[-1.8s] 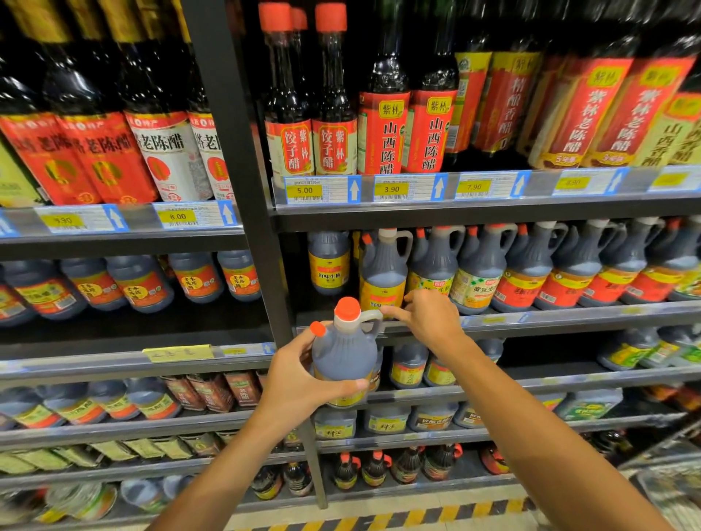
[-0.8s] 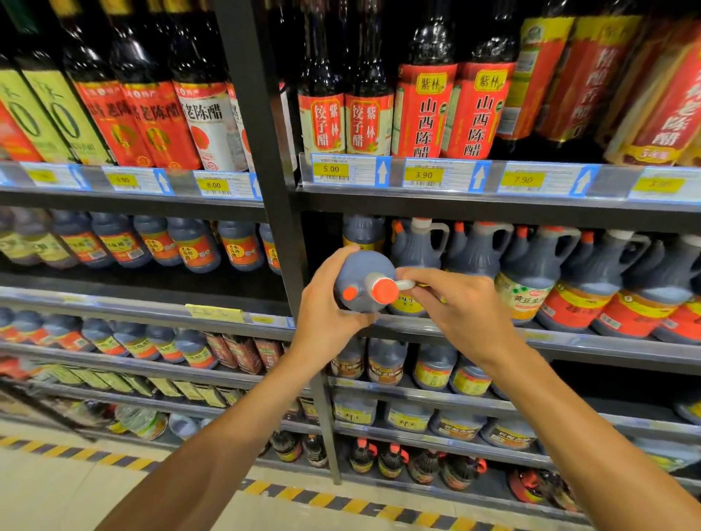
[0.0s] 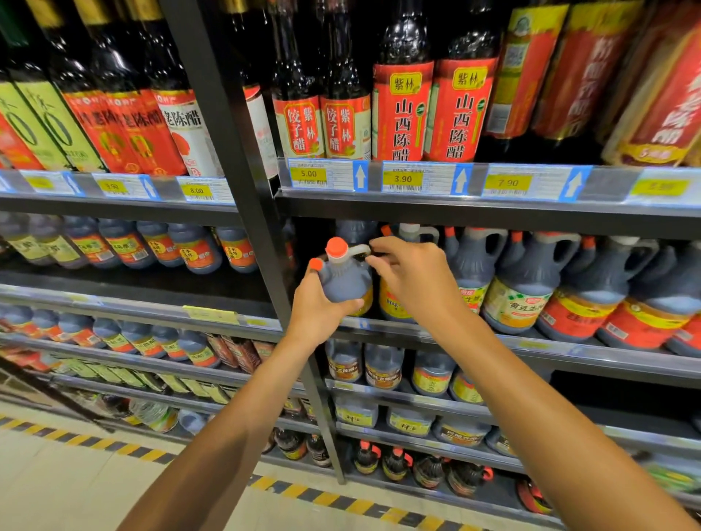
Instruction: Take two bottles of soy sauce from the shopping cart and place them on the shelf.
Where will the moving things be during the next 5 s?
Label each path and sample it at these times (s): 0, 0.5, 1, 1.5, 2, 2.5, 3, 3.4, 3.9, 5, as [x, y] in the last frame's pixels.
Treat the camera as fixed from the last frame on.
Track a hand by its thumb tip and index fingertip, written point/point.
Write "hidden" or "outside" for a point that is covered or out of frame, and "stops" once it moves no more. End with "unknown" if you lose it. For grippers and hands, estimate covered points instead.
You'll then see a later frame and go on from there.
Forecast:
left hand: [363, 302]/[336, 272] [359, 284]/[331, 248] [367, 291]/[335, 271] [363, 298]/[334, 270] [350, 436]/[366, 372] outside/[481, 527] unknown
right hand: [371, 257]/[373, 242] [425, 289]/[436, 278] [400, 298]/[429, 308] [408, 305]/[429, 311] [438, 463]/[444, 406] outside unknown

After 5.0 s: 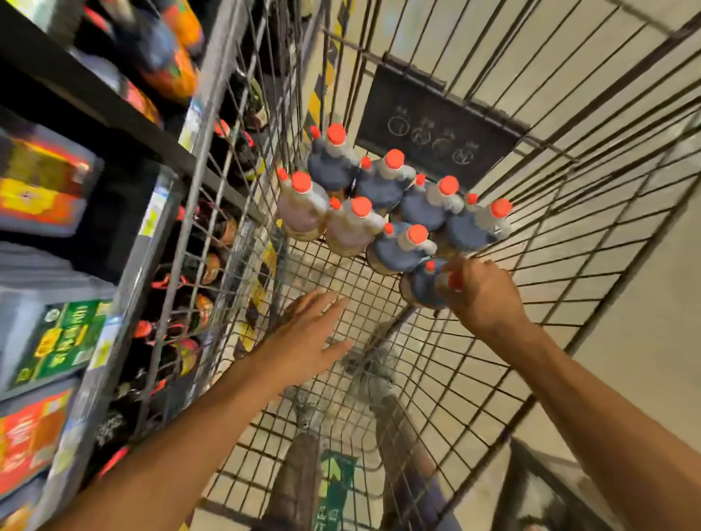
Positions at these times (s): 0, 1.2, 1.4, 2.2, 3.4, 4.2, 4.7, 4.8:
dark soy sauce jug with orange label: [432, 285] [310, 300] [302, 298] [228, 293] hidden hidden hidden hidden
dark soy sauce jug with orange label: [399, 250] [399, 250] [400, 248] [423, 294] hidden hidden hidden hidden
left hand: [353, 337]/[347, 292] [340, 331]/[307, 284] [333, 327]/[298, 293] [274, 344]/[217, 297] unknown
right hand: [442, 285]/[447, 284] [384, 290]/[424, 254] [376, 270]/[414, 243] [380, 330]/[427, 277] unknown

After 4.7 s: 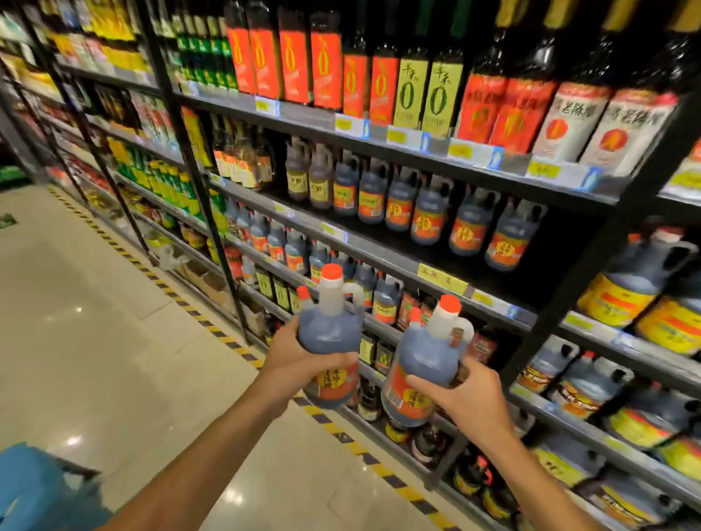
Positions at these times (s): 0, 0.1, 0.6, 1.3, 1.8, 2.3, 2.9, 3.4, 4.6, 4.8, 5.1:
dark soy sauce jug with orange label: [331, 339] [338, 303] [392, 232] [423, 202] [417, 196] [421, 202] [424, 201] [439, 211] [452, 236] stops
dark soy sauce jug with orange label: [424, 363] [420, 318] [419, 214] [444, 178] [459, 190] [467, 192] [468, 177] [468, 177] [490, 230] [493, 236] [496, 239]
left hand: [353, 358]/[331, 316] [357, 326]/[340, 287] [401, 257]/[399, 228] [424, 223]/[433, 196] [420, 220]/[423, 194] [424, 228]/[426, 203] [428, 229]/[428, 205] [446, 240]/[441, 221] [443, 262]/[442, 250] stops
right hand: [412, 382]/[431, 357] [407, 347]/[427, 327] [427, 274]/[454, 263] [459, 253]/[499, 246] [472, 253]/[508, 249] [476, 250]/[514, 257] [485, 273]/[515, 277] [459, 205]/[463, 200] [485, 254]/[539, 253] [482, 264]/[512, 264] [483, 270]/[510, 269]

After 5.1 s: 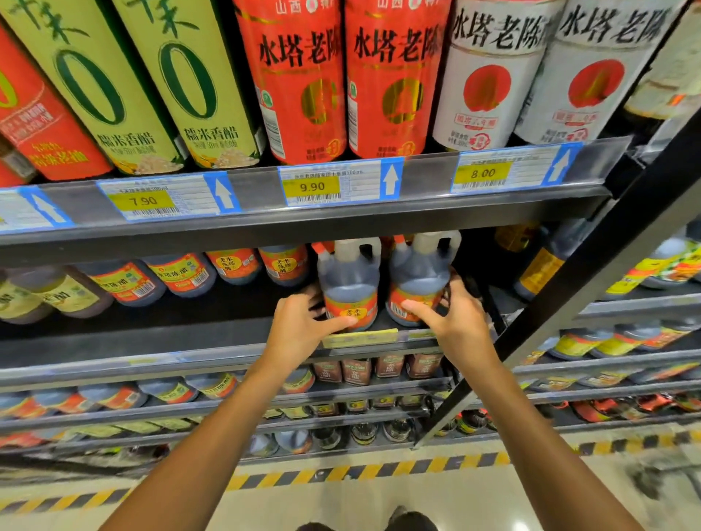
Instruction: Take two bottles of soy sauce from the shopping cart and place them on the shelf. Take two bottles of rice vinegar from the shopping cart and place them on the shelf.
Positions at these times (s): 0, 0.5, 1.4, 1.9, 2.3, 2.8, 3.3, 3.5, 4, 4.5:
dark soy sauce jug with orange label: [349, 285] [353, 283] [364, 372] hidden hidden hidden hidden hidden hidden hidden
dark soy sauce jug with orange label: [418, 279] [428, 280] [457, 371] hidden hidden hidden hidden hidden hidden hidden
left hand: [355, 320]/[335, 296] [356, 321]/[337, 291] outside/[490, 526] unknown
right hand: [406, 305]/[429, 279] [406, 309]/[432, 283] outside unknown

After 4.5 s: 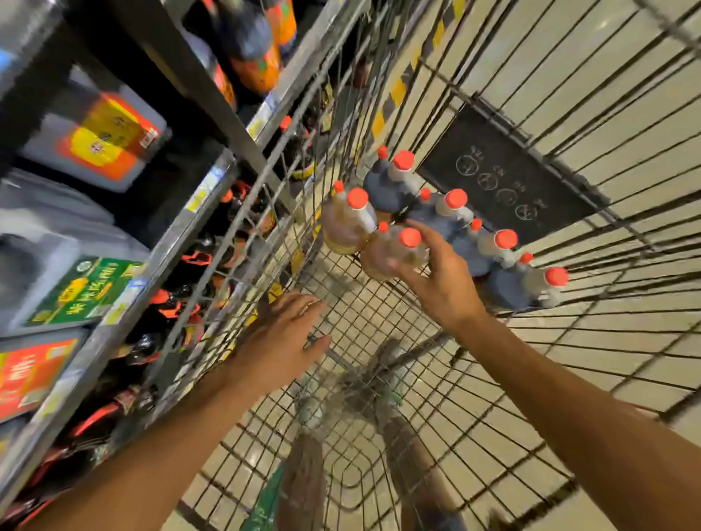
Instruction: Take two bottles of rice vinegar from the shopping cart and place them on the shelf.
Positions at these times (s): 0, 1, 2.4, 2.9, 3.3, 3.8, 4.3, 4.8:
pale rice vinegar jug with red cap: [392, 253] [358, 314] [293, 323] [293, 324] [269, 345] outside hidden hidden
pale rice vinegar jug with red cap: [347, 222] [347, 222] [354, 233] [361, 259] [383, 308] hidden hidden hidden
left hand: [332, 333]/[326, 300] [363, 358]/[350, 280] [308, 351]/[289, 308] [314, 354]/[288, 309] [286, 418]/[246, 361] unknown
right hand: [393, 263]/[407, 228] [362, 298]/[357, 290] [335, 256]/[361, 213] [335, 283]/[364, 251] [348, 354]/[395, 301] unknown

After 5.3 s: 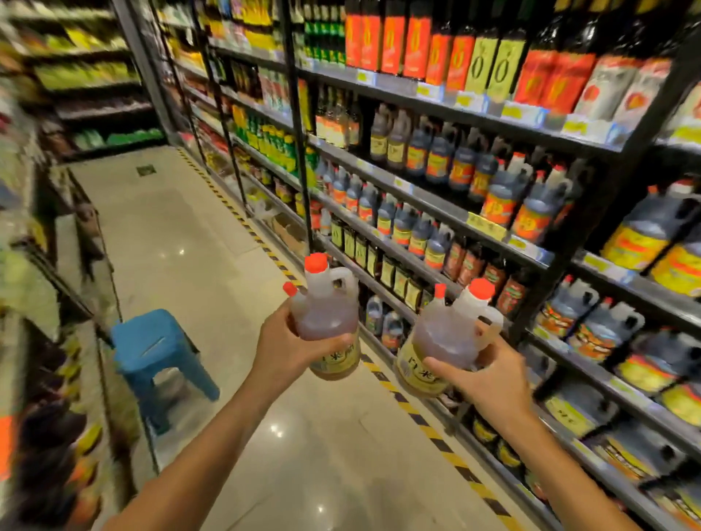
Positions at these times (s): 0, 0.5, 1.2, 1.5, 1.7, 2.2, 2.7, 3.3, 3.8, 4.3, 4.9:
pale rice vinegar jug with red cap: [326, 320] [289, 233] [266, 165] [299, 146] [323, 139] [349, 124] [346, 115] [342, 115] [342, 115] [346, 115] [353, 116]
pale rice vinegar jug with red cap: [444, 340] [355, 214] [296, 144] [314, 121] [331, 108] [356, 96] [355, 99] [362, 112] [362, 115] [358, 103] [358, 103]
left hand: [349, 345]/[324, 312] [305, 243]/[287, 222] [273, 171]/[267, 164] [304, 153]/[302, 144] [327, 147]/[326, 135] [349, 134]/[352, 121] [345, 125]/[349, 113] [339, 123]/[348, 111] [338, 124]/[347, 110] [342, 124]/[351, 111] [353, 130]/[361, 111]
right hand: [428, 368]/[453, 323] [350, 248]/[368, 222] [300, 175]/[320, 167] [323, 159]/[348, 153] [340, 146]/[363, 143] [361, 137]/[386, 130] [364, 137]/[385, 125] [373, 148]/[389, 148] [371, 148]/[389, 160] [377, 144]/[388, 150] [359, 112]/[362, 111]

